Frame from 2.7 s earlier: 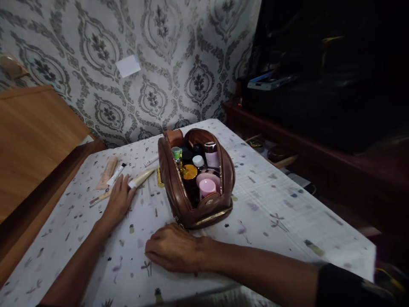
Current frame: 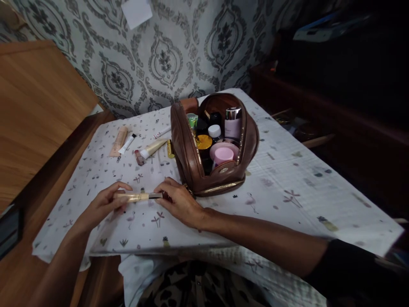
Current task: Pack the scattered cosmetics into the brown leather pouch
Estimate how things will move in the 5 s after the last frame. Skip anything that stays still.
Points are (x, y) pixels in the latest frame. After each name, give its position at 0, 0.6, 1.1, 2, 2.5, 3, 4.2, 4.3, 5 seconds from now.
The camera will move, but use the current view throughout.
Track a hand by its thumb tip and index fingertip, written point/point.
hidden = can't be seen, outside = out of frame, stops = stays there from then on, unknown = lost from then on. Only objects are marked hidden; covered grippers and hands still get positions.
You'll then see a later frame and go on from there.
slim beige tube with silver cap: (138, 197) (136, 194) (133, 195) (130, 194) stops
left hand: (129, 196)/(129, 193) (119, 186)/(118, 206) stops

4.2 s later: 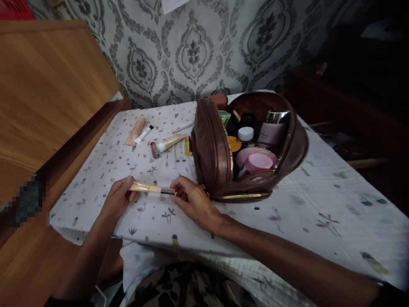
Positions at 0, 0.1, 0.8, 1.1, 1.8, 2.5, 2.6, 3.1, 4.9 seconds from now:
slim beige tube with silver cap: (151, 188) (151, 189) (151, 188) (151, 188) (151, 189) (149, 185) (149, 184) (151, 175) (150, 167)
left hand: (133, 176)/(131, 194) (134, 176)/(131, 194) (134, 176)/(132, 194) (134, 176)/(132, 194) (134, 176)/(132, 194) (132, 173)/(133, 193) (132, 171)/(133, 191) (140, 166)/(148, 173) unknown
right hand: (171, 198)/(171, 191) (169, 199)/(171, 188) (167, 198)/(169, 189) (168, 192)/(170, 191) (170, 192)/(173, 199) (163, 190)/(169, 190) (162, 187)/(169, 188) (163, 176)/(170, 179) (164, 192)/(172, 186)

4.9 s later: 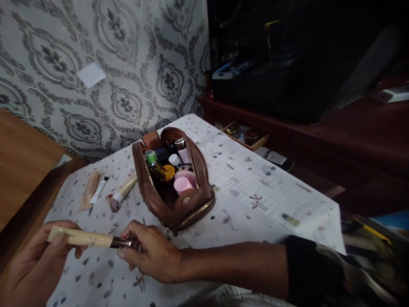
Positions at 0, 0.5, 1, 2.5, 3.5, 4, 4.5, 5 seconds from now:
slim beige tube with silver cap: (89, 239) (117, 236) (168, 182) (155, 167) stops
right hand: (116, 257)/(123, 245) (139, 253)/(132, 232) (193, 148)/(204, 165) (158, 168)/(150, 166) (158, 172)/(150, 169) (161, 175)/(153, 167) (160, 173)/(150, 164) (163, 175)/(150, 166)

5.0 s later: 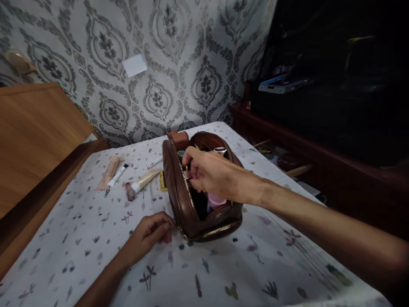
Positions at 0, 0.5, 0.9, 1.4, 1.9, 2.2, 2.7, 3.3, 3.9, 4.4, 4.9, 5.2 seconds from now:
slim beige tube with silver cap: (187, 173) (188, 181) (186, 176) (186, 174) (196, 157) (194, 123) (210, 127) (218, 135) (248, 135) (205, 179) (192, 174) (191, 174)
left hand: (171, 222)/(173, 231) (169, 223)/(172, 230) (171, 222)/(172, 231) (171, 222)/(172, 231) (176, 171)/(172, 154) (206, 131)/(201, 131) (190, 99)/(187, 108) (198, 116)/(185, 126) (202, 135)/(191, 133) (174, 185)/(180, 171) (173, 189)/(179, 175) (167, 191)/(173, 176)
right hand: (195, 181)/(184, 168) (193, 178)/(188, 173) (191, 180)/(185, 176) (190, 178)/(187, 179) (193, 145)/(201, 144) (197, 128)/(203, 104) (241, 127)/(237, 140) (256, 134)/(246, 139) (300, 130)/(295, 132) (206, 171)/(206, 175) (192, 179)/(185, 172) (191, 178)/(183, 170)

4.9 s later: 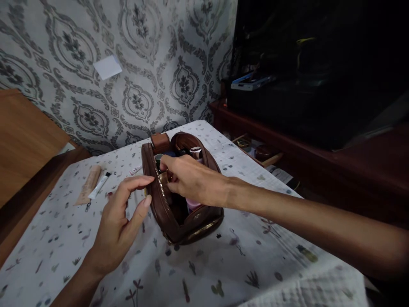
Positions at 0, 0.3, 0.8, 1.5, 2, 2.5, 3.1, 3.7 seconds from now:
slim beige tube with silver cap: (169, 177) (168, 177) (165, 175) (166, 179) (157, 181) hidden hidden hidden
wide cream tube with white cap: (119, 190) (119, 190) (119, 190) (119, 190) (127, 188) (126, 193) (119, 210) (117, 238)
left hand: (147, 196)/(152, 181) (142, 198)/(146, 183) (118, 207)/(121, 198) (119, 208)/(123, 204) (118, 191)/(115, 187) (131, 200)/(124, 195) (124, 218)/(116, 205) (119, 243)/(114, 229)
right hand: (170, 182)/(163, 176) (168, 181)/(161, 174) (167, 177)/(153, 162) (174, 177)/(156, 158) (145, 271)/(134, 280) (128, 272)/(124, 268) (134, 275)/(130, 273) (135, 263)/(119, 252)

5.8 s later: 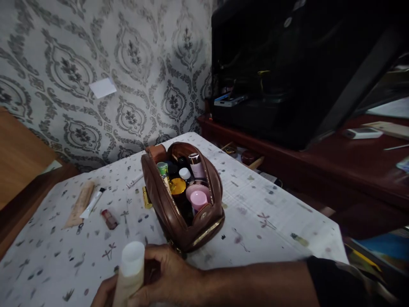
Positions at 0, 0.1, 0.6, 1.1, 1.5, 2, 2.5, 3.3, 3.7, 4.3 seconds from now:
wide cream tube with white cap: (130, 280) (127, 276) (113, 290) (105, 289) (104, 289) (104, 297) (105, 294) (101, 297) stops
right hand: outside/(129, 281) outside/(130, 276) (121, 278)/(129, 281) (127, 282)/(122, 257) (123, 280)/(128, 266) (121, 290)/(125, 269) (121, 284)/(126, 264) (121, 285)/(123, 263) (122, 271)/(135, 276) (123, 278)/(125, 263)

